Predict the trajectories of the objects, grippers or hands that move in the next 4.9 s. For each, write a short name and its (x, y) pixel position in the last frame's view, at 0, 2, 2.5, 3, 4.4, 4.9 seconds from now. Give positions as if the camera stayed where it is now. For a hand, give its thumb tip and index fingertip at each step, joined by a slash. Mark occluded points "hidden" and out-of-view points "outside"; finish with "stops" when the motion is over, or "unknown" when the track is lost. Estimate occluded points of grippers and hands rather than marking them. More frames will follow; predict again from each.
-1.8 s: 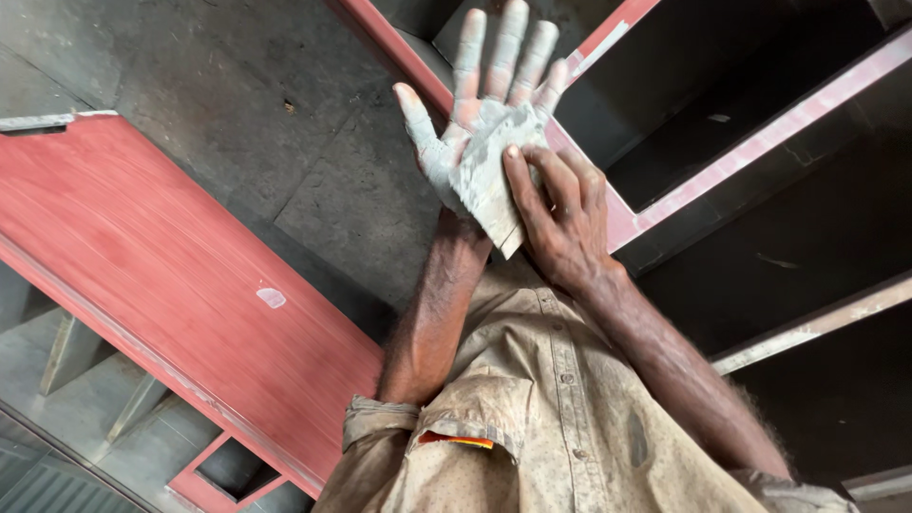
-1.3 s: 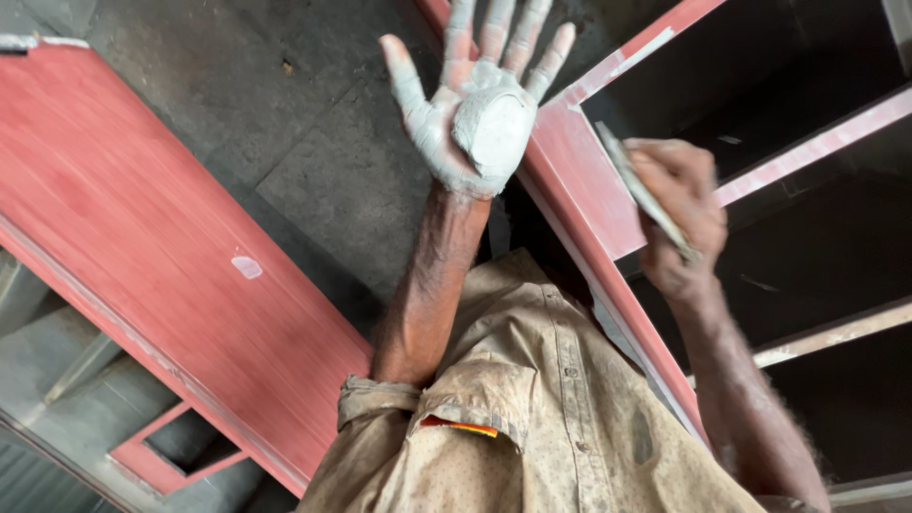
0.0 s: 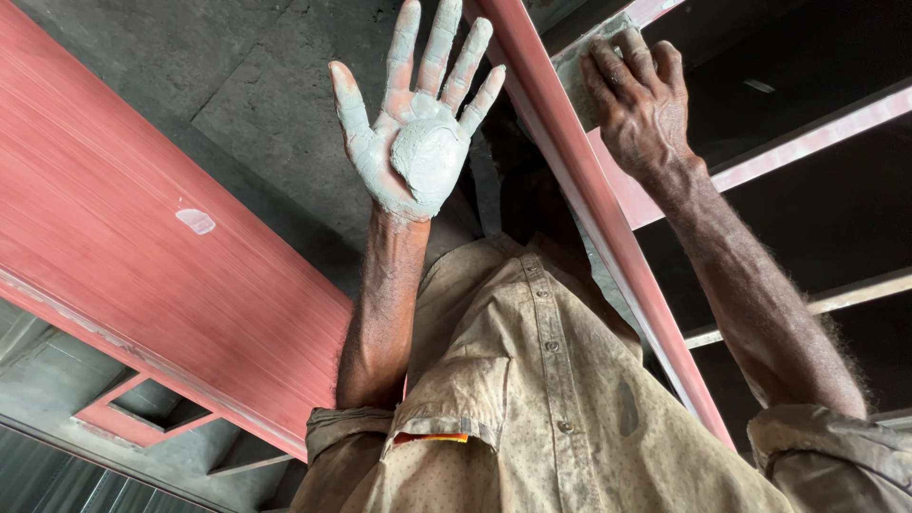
flat metal putty scraper: (591, 68) (671, 77) (683, 70) (680, 81) (701, 73) (666, 71)
lump of pale grey putty: (428, 157) (549, 31) (555, 36) (554, 39) (564, 35) (564, 34)
left hand: (330, 70)/(415, 6) outside outside outside outside unknown
right hand: (600, 82)/(586, 55) (680, 105)/(688, 58) (691, 104)/(705, 49) (697, 108)/(704, 62) (717, 103)/(726, 58) (684, 102)/(687, 54)

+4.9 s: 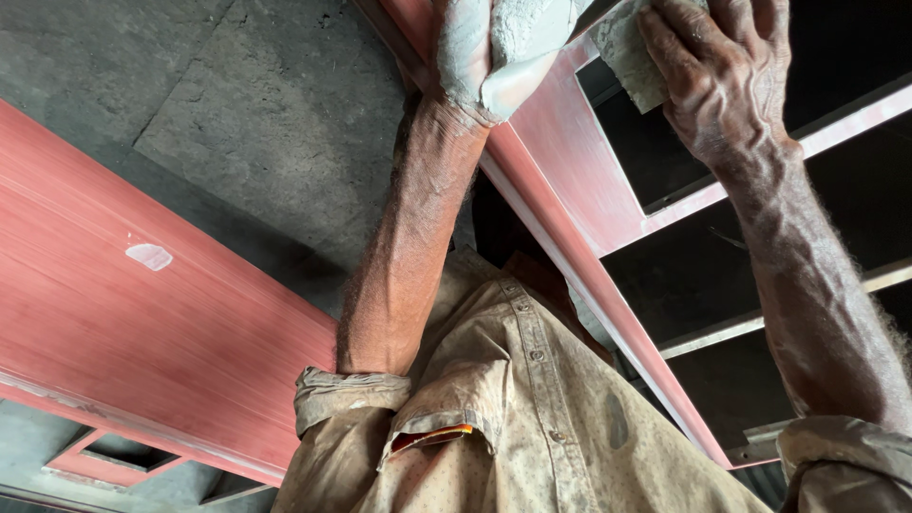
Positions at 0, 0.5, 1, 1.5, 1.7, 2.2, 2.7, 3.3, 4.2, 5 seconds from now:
flat metal putty scraper: (637, 51) (681, 86) (724, 8) (734, 2) outside outside outside outside outside outside
lump of pale grey putty: (525, 23) (525, 21) (507, 25) (503, 21) (504, 23) (506, 22) (511, 23) (509, 18) (512, 15) (504, 19)
right hand: (658, 82)/(658, 32) (706, 98)/(703, 68) (733, 54)/outside (746, 41)/outside (743, 29)/outside (760, 36)/outside (748, 17)/outside (758, 25)/outside (807, 31)/outside outside

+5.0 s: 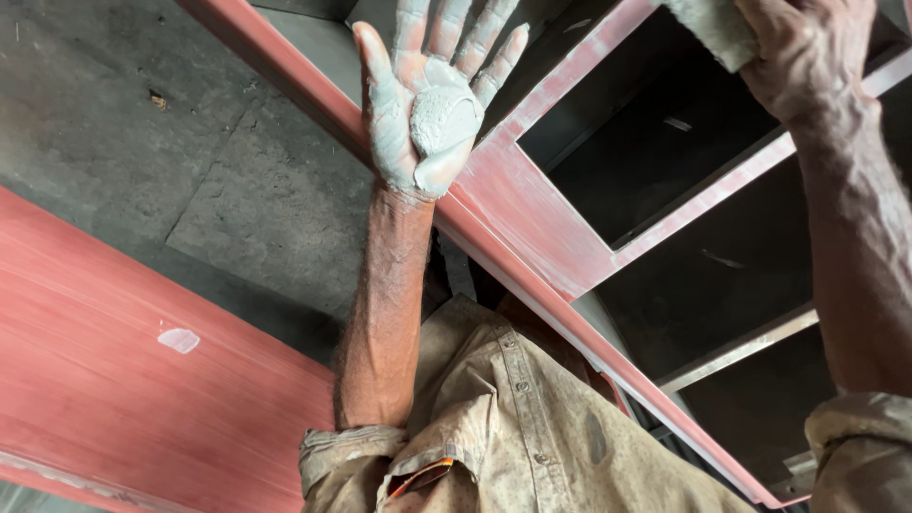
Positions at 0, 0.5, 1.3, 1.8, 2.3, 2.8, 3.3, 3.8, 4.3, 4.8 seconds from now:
flat metal putty scraper: (715, 26) (712, 25) (707, 23) (703, 20) (669, 34) (796, 2) (703, 90) (615, 175) (644, 176) (573, 206)
lump of pale grey putty: (445, 118) (443, 120) (446, 121) (449, 117) (450, 120) (455, 112) (455, 112) (457, 135) (474, 155) (527, 197)
left hand: (350, 31)/outside (351, 31)/outside (349, 37)/outside (356, 32)/outside (358, 37)/outside (368, 24)/outside (371, 25)/outside (384, 47)/outside (376, 43)/outside (509, 85)/(585, 5)

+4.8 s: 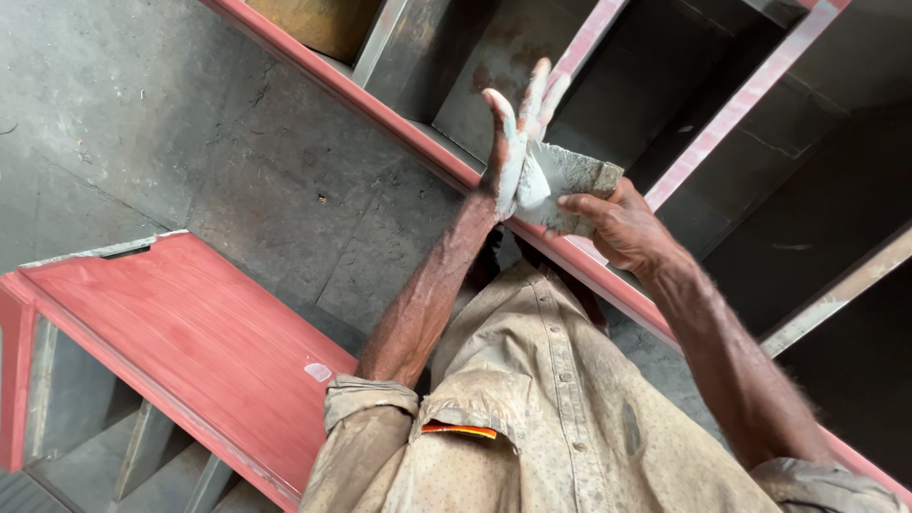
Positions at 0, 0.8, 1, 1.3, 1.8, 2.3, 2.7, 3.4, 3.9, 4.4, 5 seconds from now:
flat metal putty scraper: (570, 185) (546, 184) (589, 187) (571, 161) (687, 34) (696, 35) (704, 21) (697, 32) (689, 25) (717, 31) outside
lump of pale grey putty: (530, 182) (528, 159) (524, 137) (546, 114) (461, 123) (456, 135) (457, 126) (458, 128) (458, 126) (457, 123) (452, 118)
left hand: (486, 100)/(543, 54) (455, 117)/(520, 69) (445, 92)/(503, 38) (542, 44)/(538, 15) (403, 85)/(447, 44) (384, 98)/(440, 56) (389, 87)/(446, 47) (388, 89)/(445, 49) (389, 90)/(446, 48) (390, 87)/(445, 46) (389, 88)/(439, 43)
right hand: (562, 198)/(550, 184) (565, 213)/(553, 165) (613, 218)/(578, 170) (595, 173)/(565, 139) (687, 46)/(682, 13) (721, 46)/(711, 9) (722, 35)/outside (730, 33)/outside (728, 23)/outside (759, 13)/outside outside

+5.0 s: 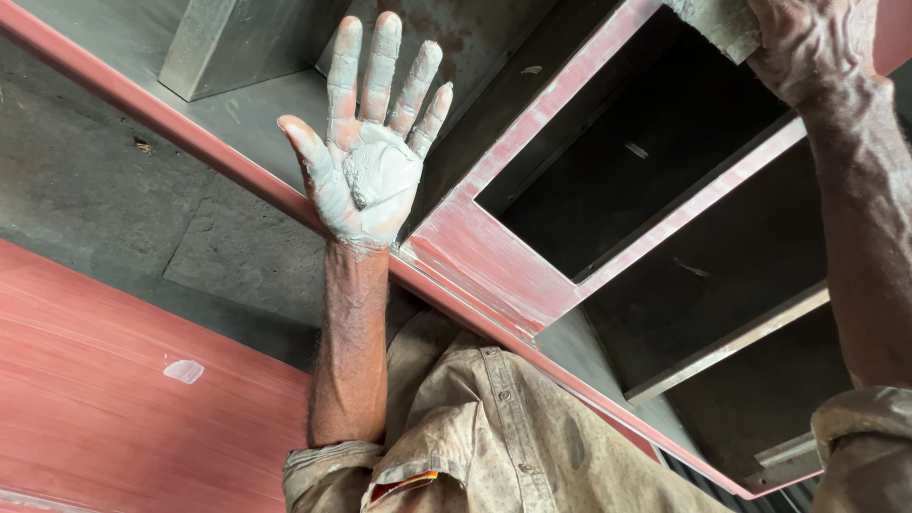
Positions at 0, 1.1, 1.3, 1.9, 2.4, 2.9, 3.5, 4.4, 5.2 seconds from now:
flat metal putty scraper: (718, 23) (729, 14) (721, 10) outside outside outside outside (694, 11) (740, 18)
right hand: (742, 37)/outside (752, 37)/outside (743, 40)/outside (752, 17)/outside (790, 19)/outside (758, 17)/outside (783, 15)/outside (732, 30)/outside (752, 28)/outside

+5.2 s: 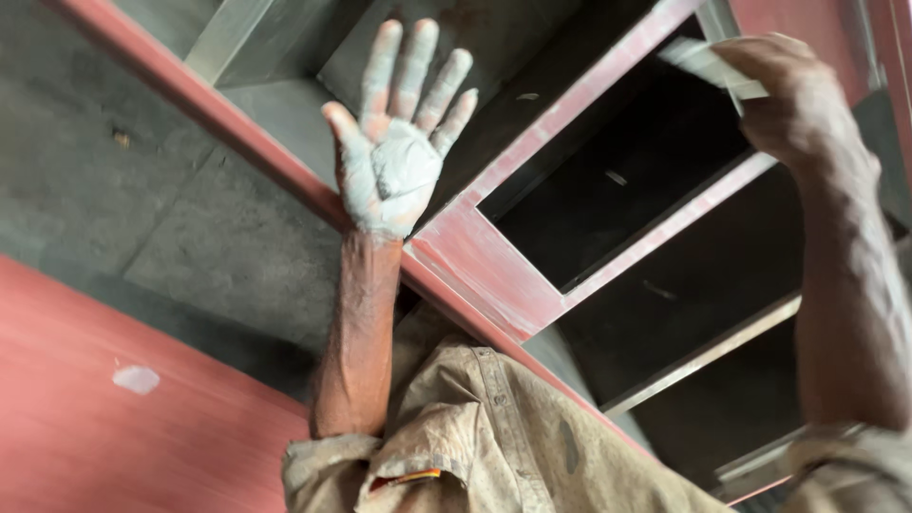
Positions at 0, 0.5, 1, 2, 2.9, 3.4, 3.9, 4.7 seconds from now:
flat metal putty scraper: (712, 68) (762, 23) (764, 5) (547, 301) (558, 324) (507, 356) (550, 306) (737, 274)
lump of pale grey putty: (405, 162) (406, 166) (407, 166) (469, 201) (519, 297) (470, 246) (457, 282) (449, 219)
left hand: (320, 110)/(390, 35) (322, 114)/(393, 33) (326, 115)/(397, 37) (383, 108)/(501, 65) (531, 248)/(560, 147) (358, 215)/(468, 146) (367, 240)/(461, 137) (426, 163)/(469, 86)
right hand: (722, 78)/(729, 40) outside outside (555, 298)/(535, 269) (557, 341)/(543, 311) (497, 365)/(525, 349) (559, 333)/(546, 316) (721, 296)/(739, 261)

